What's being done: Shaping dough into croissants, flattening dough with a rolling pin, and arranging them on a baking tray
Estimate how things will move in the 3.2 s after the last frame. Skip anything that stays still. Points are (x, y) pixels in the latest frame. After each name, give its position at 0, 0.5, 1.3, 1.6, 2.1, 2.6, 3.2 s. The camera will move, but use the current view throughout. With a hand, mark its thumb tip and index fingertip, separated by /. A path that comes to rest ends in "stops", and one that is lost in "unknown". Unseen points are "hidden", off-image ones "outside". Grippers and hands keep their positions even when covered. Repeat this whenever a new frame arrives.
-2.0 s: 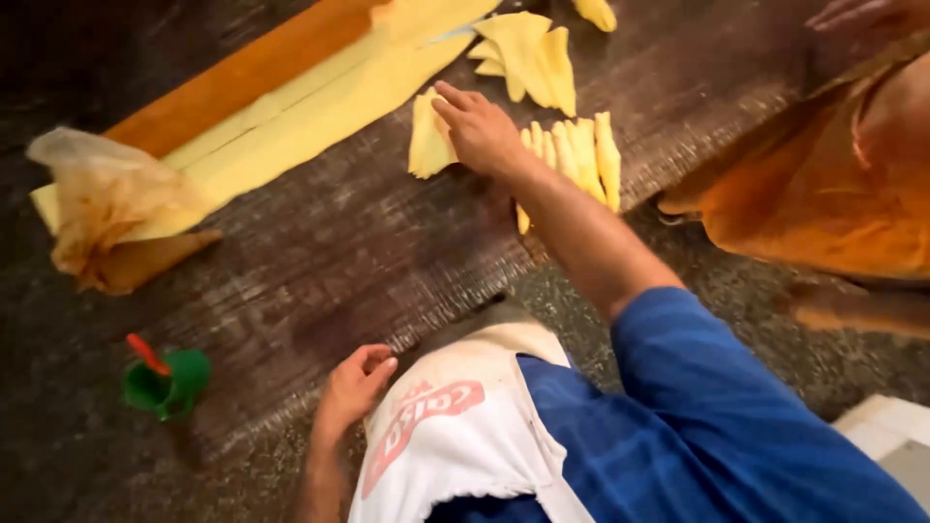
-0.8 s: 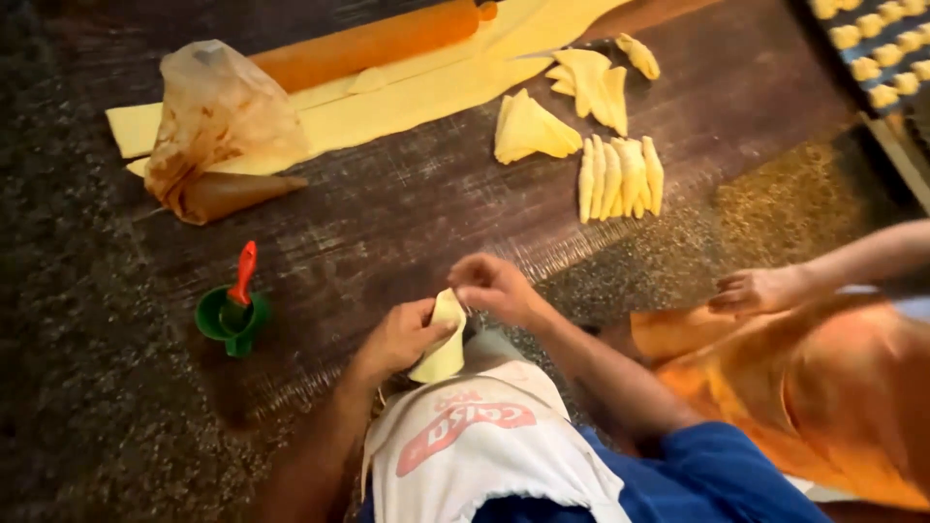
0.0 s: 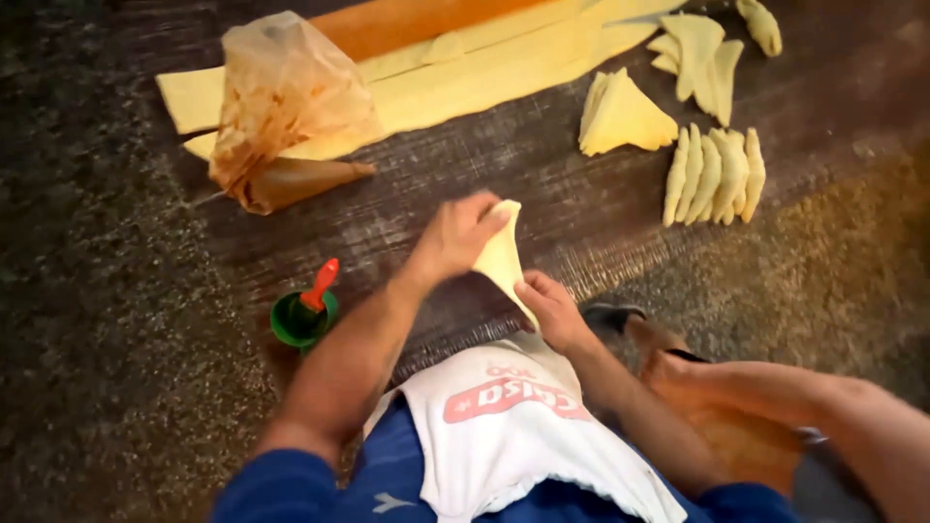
croissant dough piece: (501, 259) (515, 234) (530, 192) (512, 223) (511, 260) (505, 168) (494, 198)
left hand: (505, 212)/(503, 215) (486, 215)/(500, 200) (522, 238)/(511, 240) (509, 262)/(511, 269) (507, 307)/(504, 314) (501, 213)/(508, 220) (500, 273)/(498, 280)
right hand: (513, 283)/(509, 290) (547, 215)/(546, 193) (519, 137)/(520, 127) (476, 229)/(479, 179) (476, 288)/(468, 241) (465, 137)/(485, 100) (469, 128)/(485, 85)

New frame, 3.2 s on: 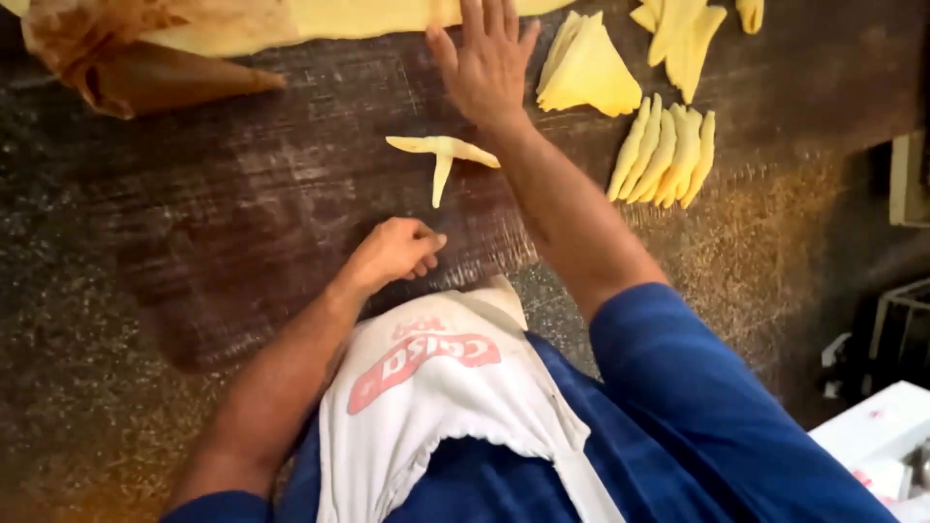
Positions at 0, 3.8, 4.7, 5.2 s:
croissant dough piece: hidden (642, 82) (432, 257) (474, 205)
left hand: (440, 240)/(436, 245) (613, 103)/(611, 92) (464, 224)/(465, 209) (431, 176)/(433, 172)

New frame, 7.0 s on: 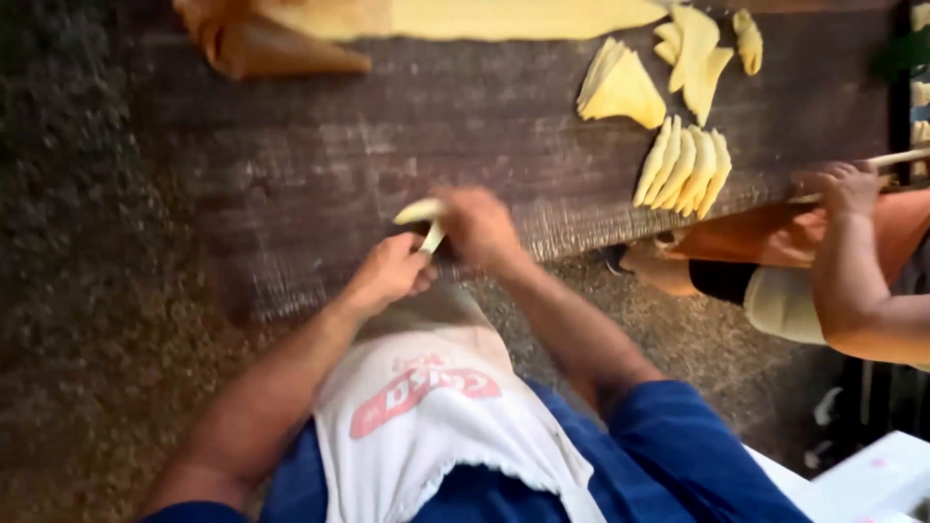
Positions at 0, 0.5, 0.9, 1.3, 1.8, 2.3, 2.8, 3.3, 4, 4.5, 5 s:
croissant dough piece: (429, 218) (467, 151) (454, 202) (495, 217) (720, 172) (716, 176) (716, 176) (716, 176) hidden hidden hidden
croissant dough piece: hidden hidden hidden hidden (653, 91) (652, 96) (561, 215) (511, 213) (536, 161) (529, 112) (498, 172)
left hand: (426, 254)/(431, 252) (452, 227)/(445, 225) (399, 298)/(398, 299) (364, 273)/(362, 276) (616, 122)/(608, 112) (633, 84)/(629, 77) (569, 171)/(574, 167) (533, 188)/(526, 193) (491, 140)/(499, 132) (516, 191)/(499, 173) (470, 219)/(465, 221)
right hand: (444, 224)/(443, 213) (447, 99)/(482, 57) (443, 132)/(474, 93) (504, 229)/(511, 211) (737, 162)/(752, 162) (674, 219)/(691, 211) (562, 206)/(561, 184) (519, 207)/(523, 214) (574, 152)/(571, 142) (537, 101)/(540, 98) (457, 178)/(476, 128)

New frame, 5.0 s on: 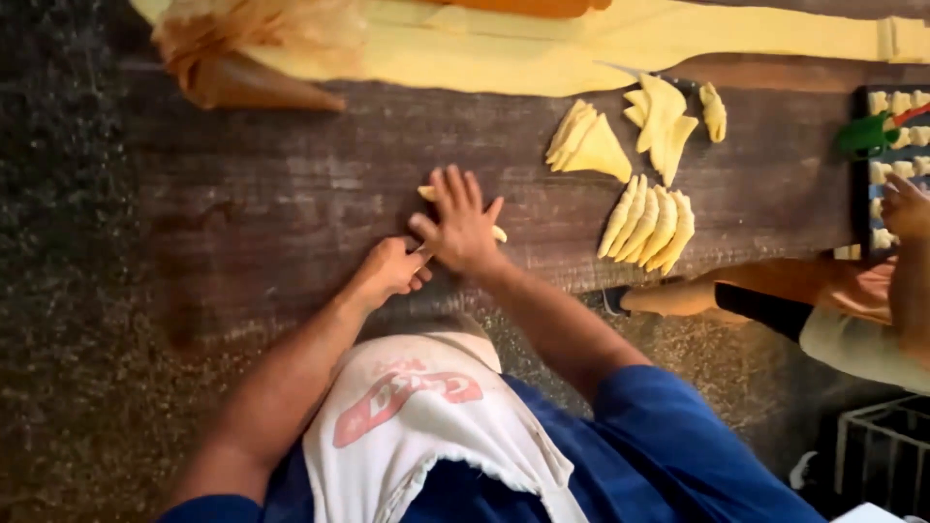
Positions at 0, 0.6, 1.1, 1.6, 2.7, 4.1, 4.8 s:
croissant dough piece: (458, 216) (418, 261) (451, 182) (427, 223) (697, 219) (693, 228) (693, 228)
croissant dough piece: (597, 148) (597, 148) (597, 148) (597, 148) (609, 149) (473, 246) (484, 201)
left hand: (427, 259)/(425, 260) (388, 304)/(394, 304) (439, 233)/(437, 239) (406, 313)/(405, 307) (609, 138)/(616, 115) (503, 213)/(506, 203) (488, 252)/(481, 212)
right hand: (416, 219)/(439, 173) (380, 281)/(387, 236) (426, 151)/(450, 107) (397, 197)/(429, 144) (685, 226)/(698, 224) (473, 285)/(471, 291) (507, 195)/(516, 169)

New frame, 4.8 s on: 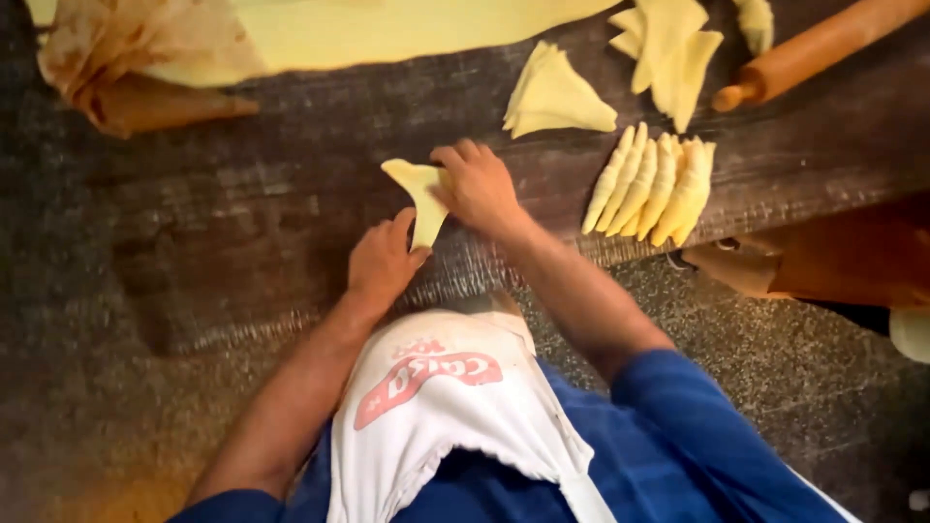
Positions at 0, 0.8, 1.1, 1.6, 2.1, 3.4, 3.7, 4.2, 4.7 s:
croissant dough piece: (424, 195) (386, 256) (373, 246) (385, 181) (375, 217) (696, 190) (696, 184) (734, 202) (734, 202)
croissant dough piece: (559, 97) (559, 97) (559, 97) (559, 97) (559, 97) (559, 97) (548, 97) (575, 109) (436, 233)
left hand: (425, 253)/(411, 212) (357, 288)/(365, 281) (328, 327)/(338, 339) (366, 252)/(375, 259) (377, 286)/(377, 299) (549, 111)/(544, 91) (520, 97)/(511, 76) (564, 134)/(560, 124) (420, 214)/(441, 212)
right hand: (435, 191)/(439, 160) (347, 233)/(357, 185) (333, 208)/(361, 159) (372, 168)/(386, 151) (315, 227)/(328, 158) (736, 195)/(736, 182) (734, 194)/(754, 181) (599, 194)/(608, 177) (448, 245)/(454, 244)

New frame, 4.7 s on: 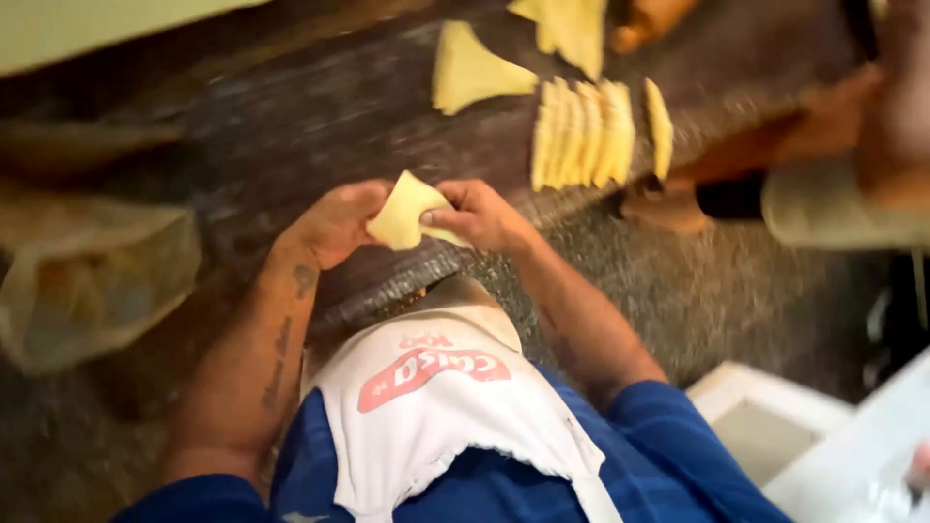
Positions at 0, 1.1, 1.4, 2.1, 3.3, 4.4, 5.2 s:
croissant dough piece: (407, 212) (344, 218) (320, 181) (326, 280) (296, 219) (583, 126) (601, 118)
croissant dough piece: (477, 70) (477, 70) (477, 70) (477, 70) (477, 70) (477, 70) (516, 71)
left hand: (390, 192)/(408, 188) (320, 229)/(307, 204) (351, 249)/(329, 235) (330, 334)/(334, 326) (339, 291)/(340, 295) (432, 231)/(426, 221) (510, 100)/(500, 88)
right hand: (424, 217)/(429, 216) (364, 205)/(351, 175) (310, 156)/(301, 149) (285, 280)/(275, 229) (223, 226)/(217, 152) (550, 139)/(569, 129) (582, 172)/(599, 151)

